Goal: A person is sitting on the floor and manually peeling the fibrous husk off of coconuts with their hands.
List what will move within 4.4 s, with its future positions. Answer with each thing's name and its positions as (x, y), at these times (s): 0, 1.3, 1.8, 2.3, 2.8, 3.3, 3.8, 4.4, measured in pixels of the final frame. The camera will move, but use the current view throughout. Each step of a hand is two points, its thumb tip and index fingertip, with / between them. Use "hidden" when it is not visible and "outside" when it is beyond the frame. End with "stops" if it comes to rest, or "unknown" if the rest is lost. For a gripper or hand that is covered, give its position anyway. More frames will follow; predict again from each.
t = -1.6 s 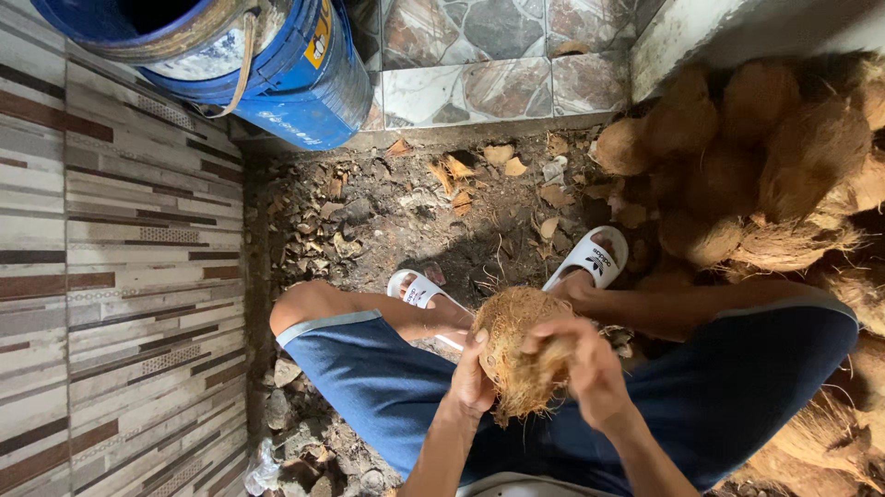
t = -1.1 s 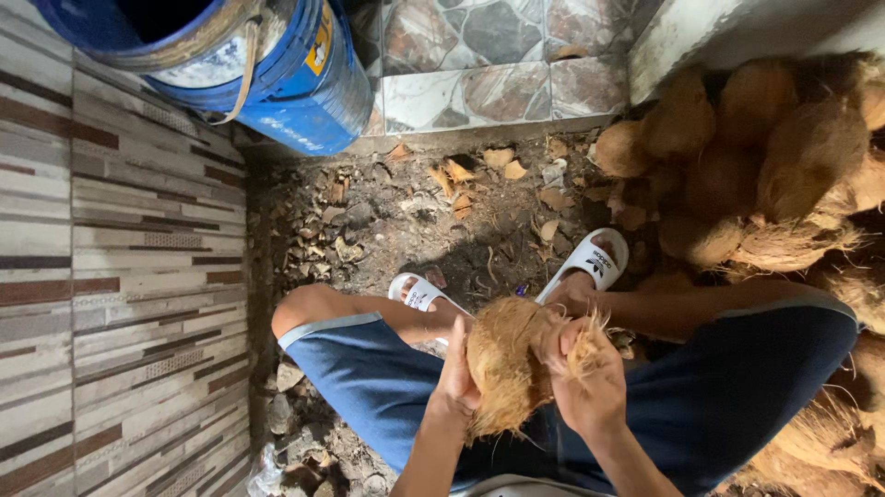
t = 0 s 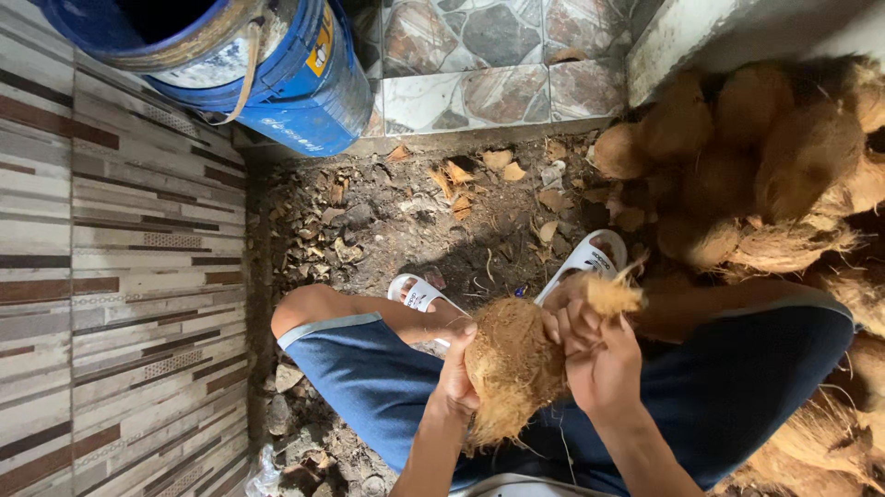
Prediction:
hairy brown coconut: (513, 359) (505, 357) (507, 362) (501, 362) (502, 354) (513, 354) (522, 378) (479, 317)
tuft of coconut husk fibers: (611, 294) (630, 277) (617, 252) (607, 247) (627, 274) (660, 294) (677, 251) (556, 220)
left hand: (475, 333)/(519, 328) (465, 329)/(506, 325) (462, 333)/(503, 326) (466, 331)/(499, 320) (471, 330)/(481, 326) (457, 333)/(510, 317) (472, 355)/(520, 340) (431, 304)/(476, 287)
right hand: (597, 319)/(596, 341) (585, 312)/(558, 311) (584, 299)/(589, 316) (590, 289)/(570, 311) (612, 288)/(600, 304) (636, 294)/(619, 304) (641, 263)/(620, 266) (555, 258)/(564, 242)

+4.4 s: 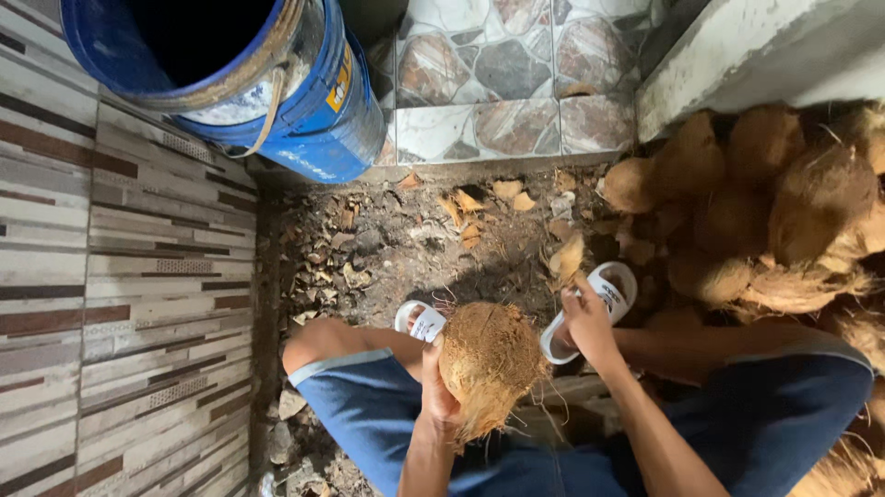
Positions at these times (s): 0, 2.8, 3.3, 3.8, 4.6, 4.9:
hairy brown coconut: (488, 359) (495, 339) (540, 358) (535, 394) (519, 389) (520, 389)
tuft of coconut husk fibers: (566, 260) (463, 197) stops
left hand: (440, 345)/(485, 327) (460, 325)/(496, 316) (455, 344)/(494, 329) (490, 372)/(530, 361) (484, 372)/(510, 367) (483, 371)/(512, 365)
right hand: (564, 298)/(573, 280) (564, 332)/(525, 299) (595, 342)/(560, 327) (573, 396)/(564, 331) (551, 451)/(535, 445) (554, 424)/(542, 420)

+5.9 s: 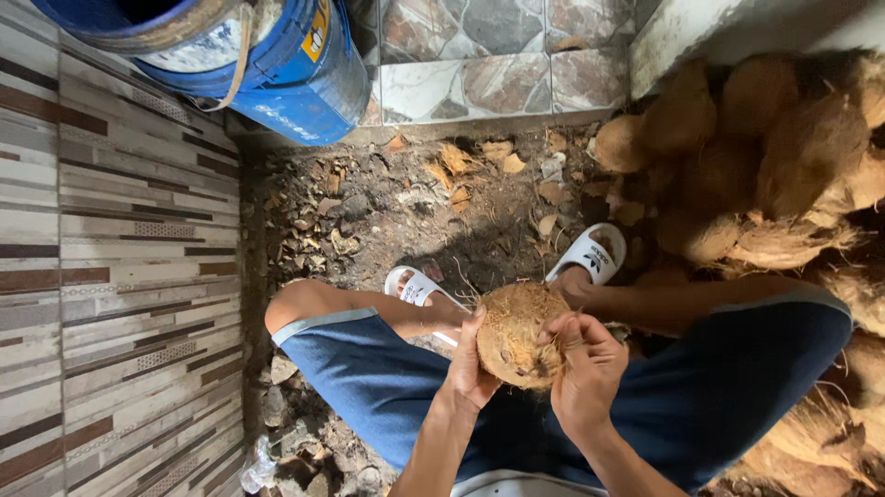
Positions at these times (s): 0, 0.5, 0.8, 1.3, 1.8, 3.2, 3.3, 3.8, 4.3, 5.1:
thin bunch of coconut husk fibers: hidden hidden hidden hidden hidden (607, 304) (609, 304) hidden hidden (602, 335)
right hand: (567, 327)/(550, 337) (532, 386)/(513, 386) (561, 336)/(554, 362) (557, 377)/(523, 353) (564, 331)/(545, 353) (596, 315)/(577, 340) (597, 314)/(583, 339) (580, 345)/(549, 360) (567, 358)/(546, 381) (594, 347)/(570, 374)

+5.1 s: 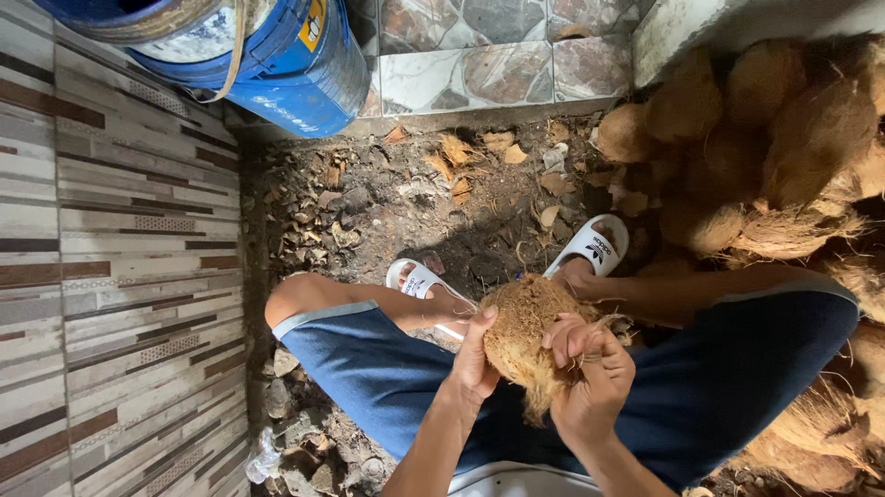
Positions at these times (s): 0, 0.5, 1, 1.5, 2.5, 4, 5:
hairy brown coconut: (530, 333) (524, 324) (517, 336) (508, 321) (509, 319) (528, 319) (512, 327)
thin bunch of coconut husk fibers: (603, 327) (604, 309) (604, 291) (597, 297) (582, 309) (619, 277) (606, 266)
left hand: (494, 317)/(522, 307) (497, 318)/(514, 300) (486, 334)/(504, 302) (473, 318)/(498, 304) (475, 318)/(497, 291) (489, 311)/(523, 292) (467, 322)/(521, 302)
right hand: (595, 339)/(570, 366) (580, 337)/(563, 364) (589, 296)/(573, 330) (525, 370)/(505, 340) (565, 331)/(536, 338) (604, 300)/(602, 323) (603, 288)/(587, 318)

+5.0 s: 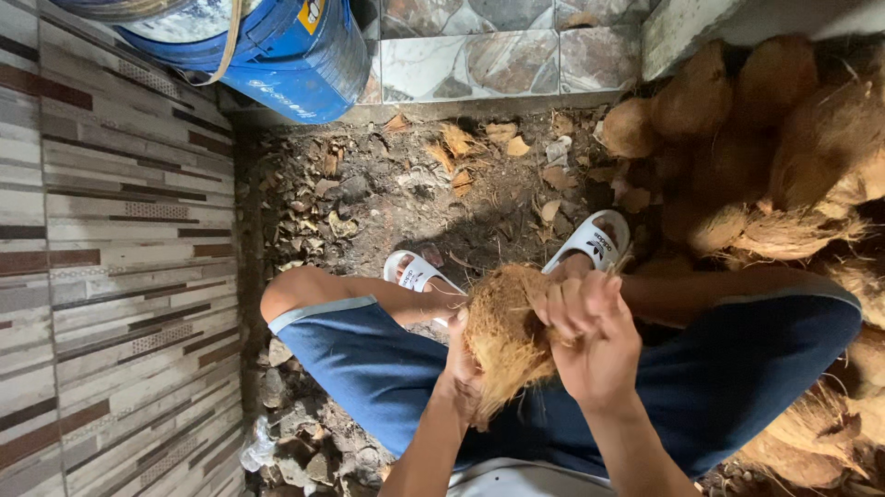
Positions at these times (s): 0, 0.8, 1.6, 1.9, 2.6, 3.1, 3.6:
hairy brown coconut: (513, 329) (509, 340) (516, 335) (512, 339) (507, 348) (502, 341) (499, 343)
thin bunch of coconut husk fibers: (614, 273) (602, 250) (616, 281) (614, 247) (589, 244) (602, 245) (610, 252)
left hand: (468, 322)/(523, 302) (470, 312)/(504, 303) (476, 328)/(501, 292) (475, 332)/(502, 301) (471, 326)/(500, 308) stops
right hand: (610, 295)/(592, 325) (597, 280)/(594, 283) (631, 303)/(595, 306) (639, 267)/(592, 249) (612, 257)/(597, 278) (592, 265)/(575, 281) (594, 268)/(565, 272)

